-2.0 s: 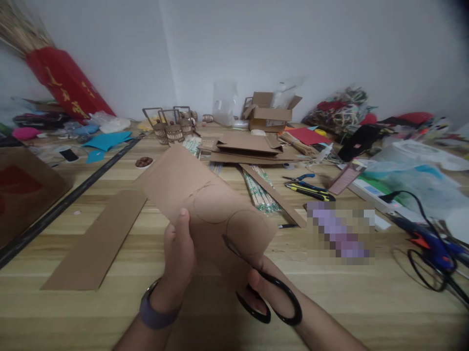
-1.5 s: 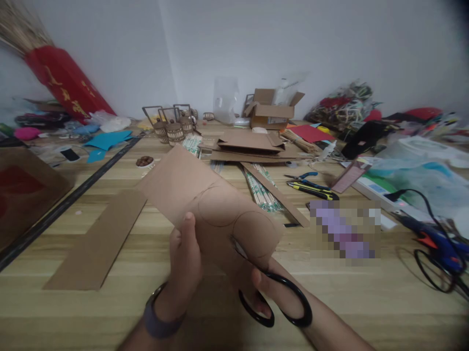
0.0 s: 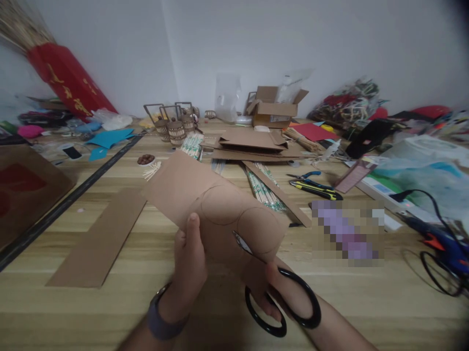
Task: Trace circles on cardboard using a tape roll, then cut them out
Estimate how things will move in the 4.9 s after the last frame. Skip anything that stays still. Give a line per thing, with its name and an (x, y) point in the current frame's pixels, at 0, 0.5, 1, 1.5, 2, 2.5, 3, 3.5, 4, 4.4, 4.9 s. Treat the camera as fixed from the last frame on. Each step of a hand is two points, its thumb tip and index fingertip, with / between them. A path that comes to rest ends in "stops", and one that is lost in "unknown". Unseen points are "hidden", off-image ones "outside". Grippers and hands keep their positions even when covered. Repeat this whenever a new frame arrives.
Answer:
black-handled scissors: (274, 281) (272, 283) (286, 259) (298, 239) (325, 264) (312, 297) (295, 293) (294, 298) (291, 299) (279, 303) (292, 300)
large brown cardboard sheet: (211, 207) (210, 205) (213, 191) (208, 194) (207, 188) (231, 193) (235, 195) (235, 198) (234, 201) (229, 204) (236, 209)
left hand: (196, 209)/(206, 219) (196, 207)/(207, 220) (213, 213)/(214, 222) (218, 214)/(219, 217) (224, 218)/(221, 226) (245, 237)/(240, 244) (247, 237)/(241, 255) (244, 236)/(240, 257) (243, 237)/(243, 255) (227, 228)/(229, 250) (231, 232)/(234, 255)
right hand: (261, 263)/(252, 297) (259, 281)/(228, 274) unknown

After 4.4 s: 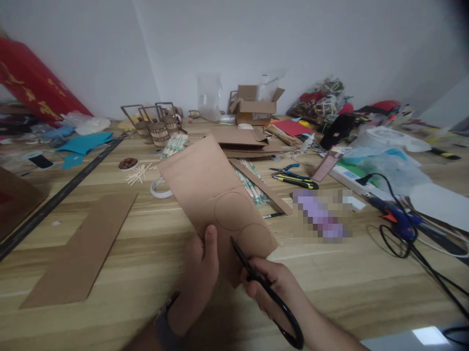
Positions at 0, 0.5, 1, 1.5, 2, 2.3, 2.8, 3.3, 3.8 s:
black-handled scissors: (264, 286) (273, 280) (279, 277) (276, 280) (278, 276) (274, 274) (269, 286) (265, 284) (277, 286)
large brown cardboard sheet: (214, 200) (221, 205) (219, 210) (219, 209) (223, 209) (219, 209) (218, 214) (222, 217) (231, 219)
left hand: (213, 223)/(217, 244) (217, 227)/(222, 248) (219, 228)/(229, 247) (216, 228)/(227, 243) (222, 233)/(227, 258) (220, 233)/(230, 254) (207, 225)/(209, 251) (208, 225)/(208, 252) (216, 232)/(221, 256)
right hand: (237, 283)/(243, 289) (256, 266)/(248, 286) (248, 273)/(262, 286) (242, 284)/(265, 290) (248, 281)/(258, 286) (243, 281)/(260, 285) (231, 285)/(260, 293) (236, 291)/(245, 290) (252, 278)/(257, 300)

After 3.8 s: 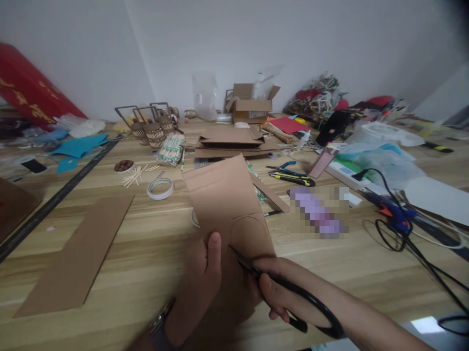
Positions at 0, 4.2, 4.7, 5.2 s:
black-handled scissors: (275, 285) (259, 294) (261, 301) (266, 302)
large brown cardboard sheet: (229, 218) hidden (232, 228) (231, 224)
right hand: (250, 278)/(255, 298) (239, 298)/(251, 295) (253, 292)/(242, 303) (261, 287)/(249, 300)

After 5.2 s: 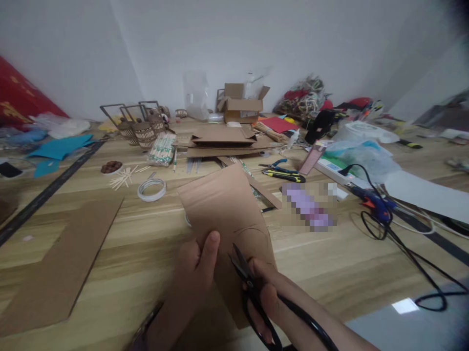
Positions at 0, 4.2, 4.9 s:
black-handled scissors: (264, 297) (262, 246) (257, 250)
large brown cardboard sheet: (227, 222) hidden (105, 231)
small cardboard piece with two traced circles: hidden (233, 235) (224, 223)
right hand: (259, 283)/(247, 297) (252, 256)/(252, 237) (236, 252)/(241, 231)

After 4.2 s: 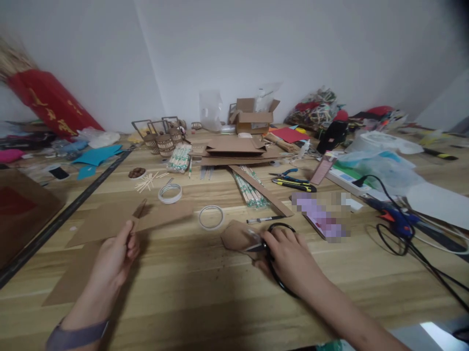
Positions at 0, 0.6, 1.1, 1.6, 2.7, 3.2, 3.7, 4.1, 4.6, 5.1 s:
black-handled scissors: (270, 252) (265, 253) (262, 275) (258, 305) (275, 276) (277, 279) (279, 283) (277, 283) stops
small cardboard piece with two traced circles: (242, 239) (233, 226) (225, 229) (215, 232) (227, 246) (227, 248) (230, 250) (230, 251) stops
right hand: (260, 261)/(260, 242) (244, 254)/(249, 235) unknown

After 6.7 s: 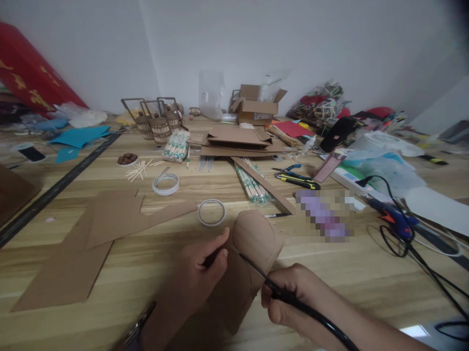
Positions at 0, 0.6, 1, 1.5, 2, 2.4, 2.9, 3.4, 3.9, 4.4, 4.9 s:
black-handled scissors: (289, 297) (290, 298) (290, 297) (288, 294) (295, 312) (317, 255) (275, 277) (264, 268) (263, 268) (261, 267) (259, 266)
small cardboard piece with two traced circles: (244, 263) (246, 265) (249, 270) (248, 269) (248, 290) (211, 216) (219, 215) (221, 221) (222, 223) (221, 226) (221, 227)
left hand: (222, 248)/(231, 231) (224, 251)/(233, 233) (227, 253)/(236, 234) (227, 255)/(236, 236) (239, 252)/(235, 225) (201, 216)/(195, 213) (214, 231)/(207, 219) (216, 237)/(209, 219) (216, 238)/(211, 220) (215, 237)/(214, 222) (218, 236)/(220, 228)
right hand: (258, 310)/(273, 317) (257, 305)/(285, 315) (263, 310)/(287, 318) (260, 323)/(272, 322) outside/(288, 335) (289, 278)/(301, 270) (243, 281)/(250, 278) (233, 270)/(239, 268) (238, 265)/(242, 276) (235, 253)/(249, 273) (234, 252)/(249, 272)

